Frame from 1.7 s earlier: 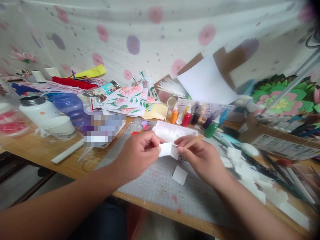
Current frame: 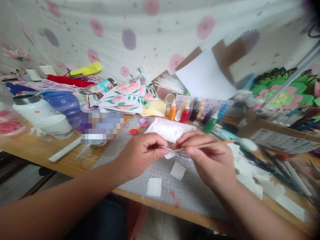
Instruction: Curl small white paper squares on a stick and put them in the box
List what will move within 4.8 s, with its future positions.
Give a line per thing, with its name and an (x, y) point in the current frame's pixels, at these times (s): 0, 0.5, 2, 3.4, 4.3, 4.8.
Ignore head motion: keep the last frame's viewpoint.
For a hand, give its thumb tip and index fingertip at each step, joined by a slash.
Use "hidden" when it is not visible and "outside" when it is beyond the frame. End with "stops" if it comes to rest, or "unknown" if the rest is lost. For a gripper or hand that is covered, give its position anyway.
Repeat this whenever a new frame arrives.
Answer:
thin wooden stick: (205, 145) (204, 145) (200, 145) (199, 140) (195, 155) (199, 143)
white paper square: (170, 153) (170, 153) (169, 148) (169, 148) (161, 146) (169, 146)
left hand: (166, 151)/(167, 153) (167, 151)/(167, 153) (166, 147)/(162, 149) (173, 143)/(166, 151) (163, 140)/(159, 144) (173, 139)/(167, 147)
right hand: (184, 150)/(184, 150) (183, 150)/(183, 152) (180, 148)/(178, 150) (180, 143)/(179, 146) (175, 158)/(171, 159) (178, 145)/(178, 150)

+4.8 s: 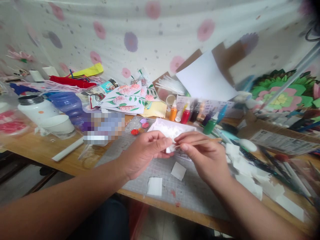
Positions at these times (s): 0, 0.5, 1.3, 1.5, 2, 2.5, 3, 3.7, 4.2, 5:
thin wooden stick: (199, 143) (197, 141) (196, 145) (195, 146) (199, 140) (201, 136) (203, 136) (204, 138) (203, 140) (201, 137)
white paper square: (170, 146) (170, 146) (169, 147) (170, 148) (173, 141) (174, 138) (171, 141) (173, 145) (172, 149) (173, 149)
left hand: (174, 139)/(168, 147) (169, 139)/(168, 147) (166, 146)/(165, 152) (165, 146)/(166, 153) (164, 141)/(164, 147) (161, 129)/(163, 129) (172, 138)/(168, 145) (172, 142)/(167, 150) (171, 149)/(168, 154) (169, 150)/(175, 154)
right hand: (179, 145)/(179, 149) (182, 145)/(184, 148) (179, 150)/(177, 151) (176, 149)/(174, 150) (183, 140)/(184, 145) (187, 134)/(190, 140) (190, 139)/(191, 141) (190, 141)/(191, 143) (190, 142)/(190, 144) (186, 141)/(190, 144)

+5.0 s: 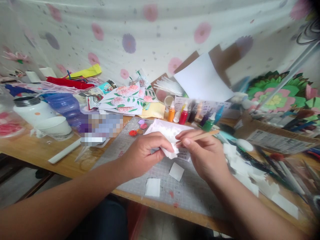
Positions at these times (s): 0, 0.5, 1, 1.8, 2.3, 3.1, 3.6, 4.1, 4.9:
thin wooden stick: (198, 137) (202, 141) (200, 142) (201, 148) (200, 149) (199, 149) (196, 150) (195, 149) (197, 144)
white paper square: (170, 150) (167, 145) (168, 148) (168, 153) (167, 154) (165, 154) (165, 154) (166, 153) (167, 151)
left hand: (166, 151)/(173, 154) (169, 144)/(166, 149) (171, 146)/(166, 152) (172, 150)/(167, 156) (172, 152)/(167, 157) (172, 150)/(167, 156) (172, 150)/(166, 157) (172, 151)/(166, 157) (170, 149)/(166, 154)
right hand: (183, 141)/(186, 144) (189, 144)/(190, 147) (181, 146)/(182, 147) (183, 152)/(183, 150) (181, 153)/(181, 150) (179, 153)/(179, 151) (180, 154)/(179, 153) (179, 155)/(179, 154) (179, 146)/(177, 150)

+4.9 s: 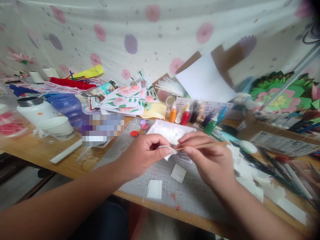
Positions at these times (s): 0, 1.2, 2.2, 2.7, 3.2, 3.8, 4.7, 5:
thin wooden stick: (201, 146) (203, 148) (199, 155) (197, 156) stops
white paper square: (169, 152) (172, 154) (169, 166) stops
left hand: (172, 150)/(168, 155) (173, 151)/(169, 157) (174, 164)/(168, 165) (174, 163)/(169, 165) stops
right hand: (182, 148)/(180, 151) (185, 151)/(185, 153) (184, 161)/(182, 161) (183, 162)/(182, 160) (183, 162)/(181, 160) (183, 163)/(182, 163) stops

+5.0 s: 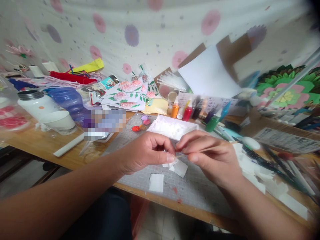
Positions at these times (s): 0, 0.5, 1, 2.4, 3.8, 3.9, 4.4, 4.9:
thin wooden stick: (201, 151) (200, 152) (201, 148) (204, 130) (204, 137) (204, 137) (204, 138) (212, 152)
white paper square: (171, 161) (170, 161) (170, 158) (168, 136) (174, 137) (174, 137) (171, 144) (171, 144)
left hand: (176, 160)/(172, 161) (176, 158)/(173, 160) (175, 154)/(170, 154) (167, 136)/(164, 143) (174, 145)/(173, 133) (174, 145)/(173, 133) (177, 149)/(176, 139) (175, 144)/(175, 134)
right hand: (186, 159)/(184, 157) (184, 158)/(183, 159) (181, 156)/(182, 160) (188, 131)/(190, 136) (190, 141)/(189, 143) (190, 140)/(189, 142) (189, 141)/(187, 143) (187, 152)/(182, 151)

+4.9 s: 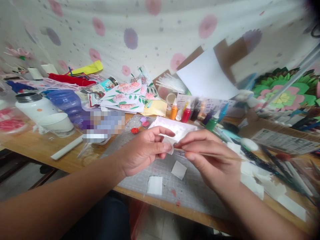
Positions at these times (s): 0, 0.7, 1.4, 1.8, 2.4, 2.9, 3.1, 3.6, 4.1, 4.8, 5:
thin wooden stick: (209, 155) (208, 153) (208, 146) (204, 148) (202, 139) (203, 135) (204, 135) (201, 141) (204, 143) stops
white paper square: (169, 146) (170, 146) (172, 144) (176, 145) (173, 135) (177, 135) (178, 135) (172, 147) stops
left hand: (173, 147)/(173, 136) (174, 147)/(174, 136) (169, 140)/(165, 136) (180, 150)/(173, 150) (163, 134)/(162, 138) (158, 131)/(157, 136) (157, 129)/(158, 131) (178, 145)/(174, 147) (174, 141)/(170, 148) stops
right hand: (184, 154)/(180, 154) (185, 153)/(182, 152) (184, 146)/(183, 148) (181, 147)/(179, 148) (184, 138)/(181, 141) (186, 132)/(186, 137) (187, 132)/(186, 137) (185, 143)/(184, 144) (188, 144)/(187, 144) (185, 148)/(184, 147) (184, 147)/(183, 146)

